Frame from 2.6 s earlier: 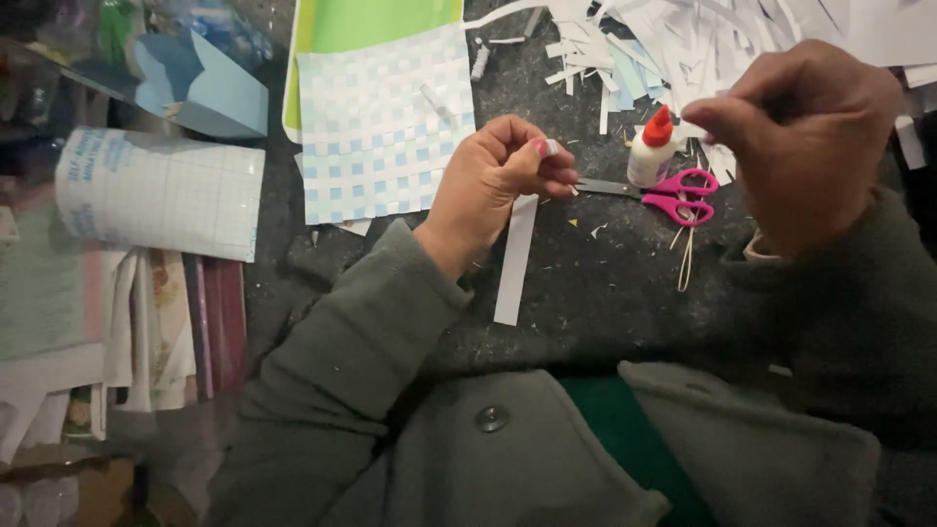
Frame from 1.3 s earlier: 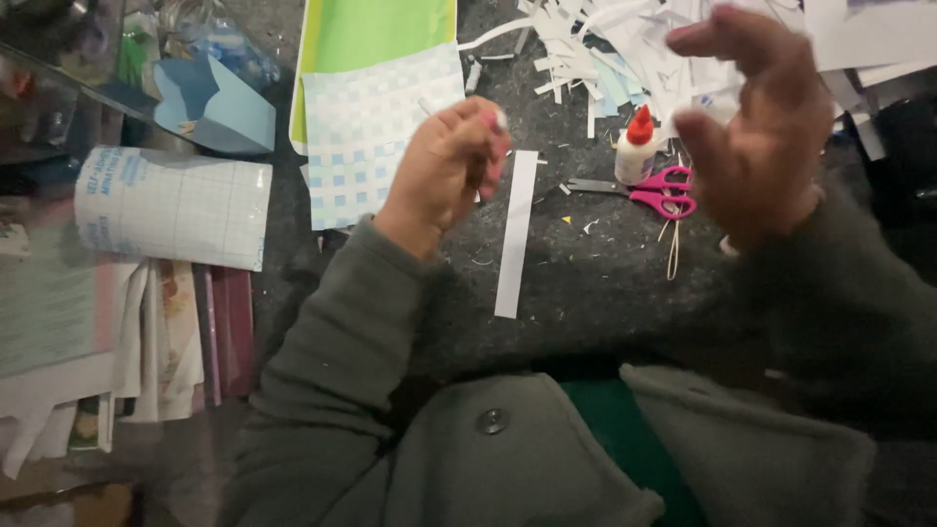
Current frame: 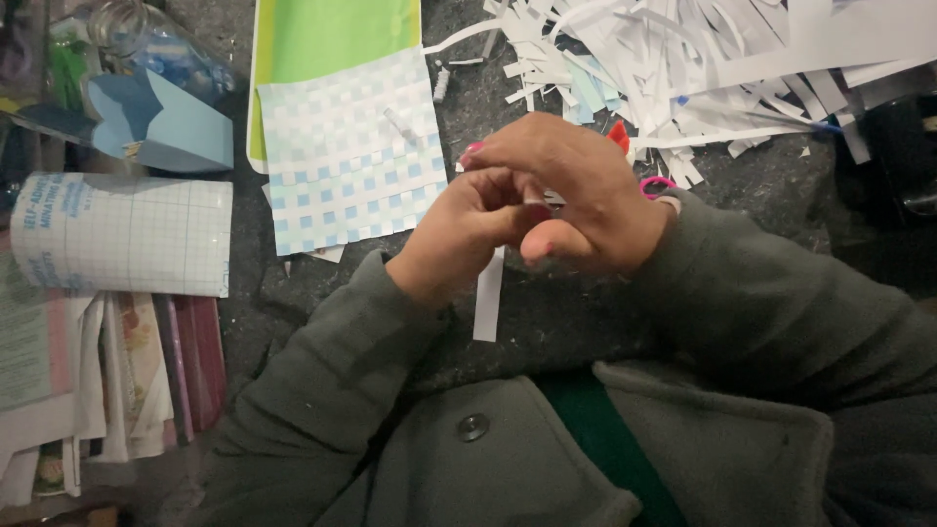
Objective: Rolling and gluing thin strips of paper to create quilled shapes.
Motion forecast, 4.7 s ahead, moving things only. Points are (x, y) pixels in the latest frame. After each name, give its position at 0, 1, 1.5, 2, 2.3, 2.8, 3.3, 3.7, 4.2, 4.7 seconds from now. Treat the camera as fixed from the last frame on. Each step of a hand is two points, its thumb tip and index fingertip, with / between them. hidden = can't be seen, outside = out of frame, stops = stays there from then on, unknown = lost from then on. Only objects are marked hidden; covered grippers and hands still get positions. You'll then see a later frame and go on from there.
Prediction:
small white paper coil: (550, 198) (422, 129) (460, 137) stops
wide white paper strip: (489, 290) (489, 290) (489, 290) (489, 290) (489, 290) (491, 260) (511, 75) outside (756, 53) (756, 53)
left hand: (537, 217)/(545, 206) (415, 137)/(419, 102) (410, 124)/(415, 128) (453, 229)/(456, 236) (490, 250)/(478, 248) (502, 245)/(472, 216) (511, 40)/(509, 21) outside (572, 72)/(528, 104) (524, 310)/(536, 264)
right hand: (534, 261)/(483, 153) (521, 213)/(507, 144) (516, 191)/(508, 144) (519, 170)/(548, 171) (596, 126)/(563, 123) (771, 156)/(779, 150) (919, 181)/(919, 151) (928, 183)/(916, 158) (816, 185)/(827, 226) (694, 264)/(714, 186)

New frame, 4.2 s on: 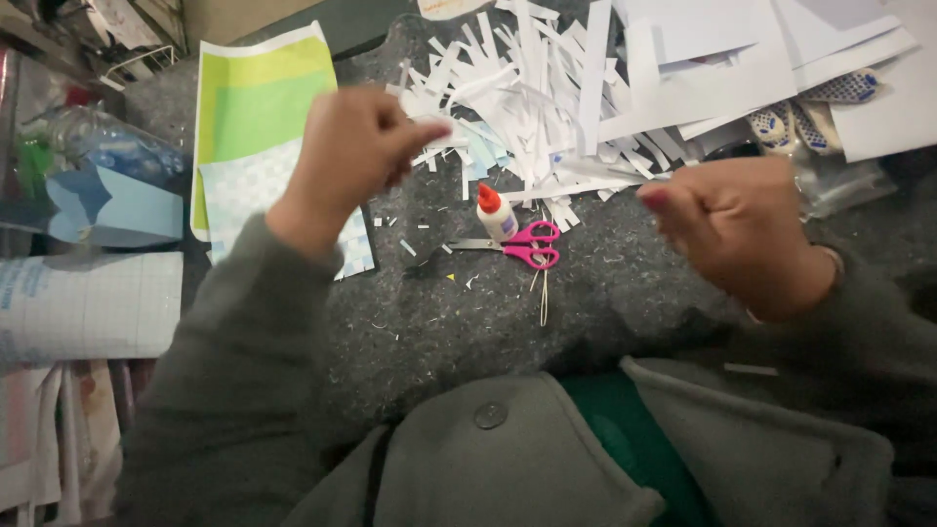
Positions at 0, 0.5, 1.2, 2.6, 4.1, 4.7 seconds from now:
left hand: (440, 124)/(413, 153) (446, 336)/(451, 292) (441, 328)/(446, 289) (437, 216)/(452, 222) (446, 223)/(476, 219) (479, 251)/(479, 237)
right hand: (665, 194)/(686, 228) (593, 276)/(597, 206) (645, 254)/(650, 251) (448, 199)/(439, 91) (452, 244)/(468, 233) (476, 252)/(501, 247)

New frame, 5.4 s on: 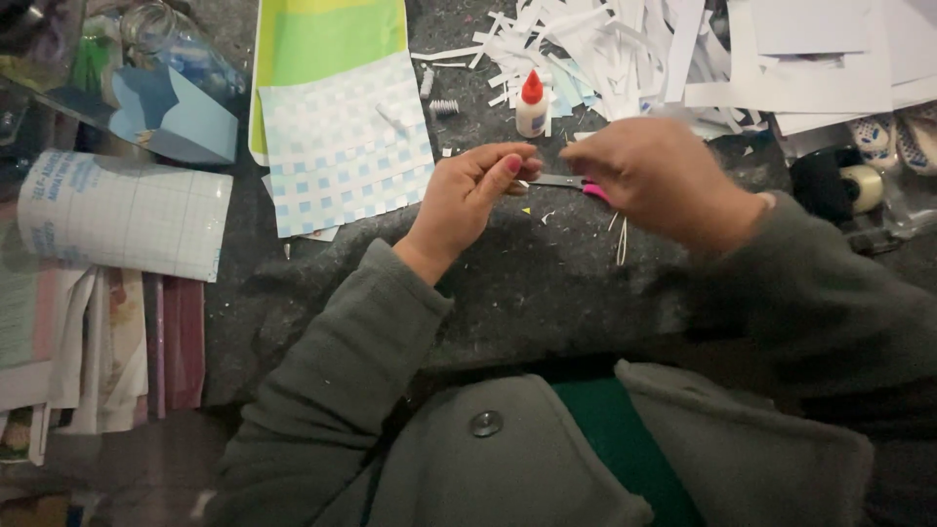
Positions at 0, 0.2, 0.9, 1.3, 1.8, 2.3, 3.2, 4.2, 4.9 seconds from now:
pale blue-green paper strip: (564, 91) (564, 91) (564, 91) (564, 91) (564, 91) (564, 91) (564, 91) (576, 97) (589, 80)
left hand: (516, 164)/(532, 150) (515, 174)/(554, 166) (422, 117)/(484, 79) (462, 106)/(512, 72) (534, 189)/(565, 180) (597, 336)/(592, 311) (564, 268)/(543, 262) (557, 266)/(551, 259) (539, 237)/(543, 226)
right hand: (580, 175)/(569, 161) (512, 223)/(524, 210) (508, 266)/(463, 178) (499, 236)/(472, 116) (509, 218)/(505, 178) (579, 317)/(566, 281) (666, 135)/(664, 135) (580, 121)/(611, 111) (621, 101)/(625, 99)

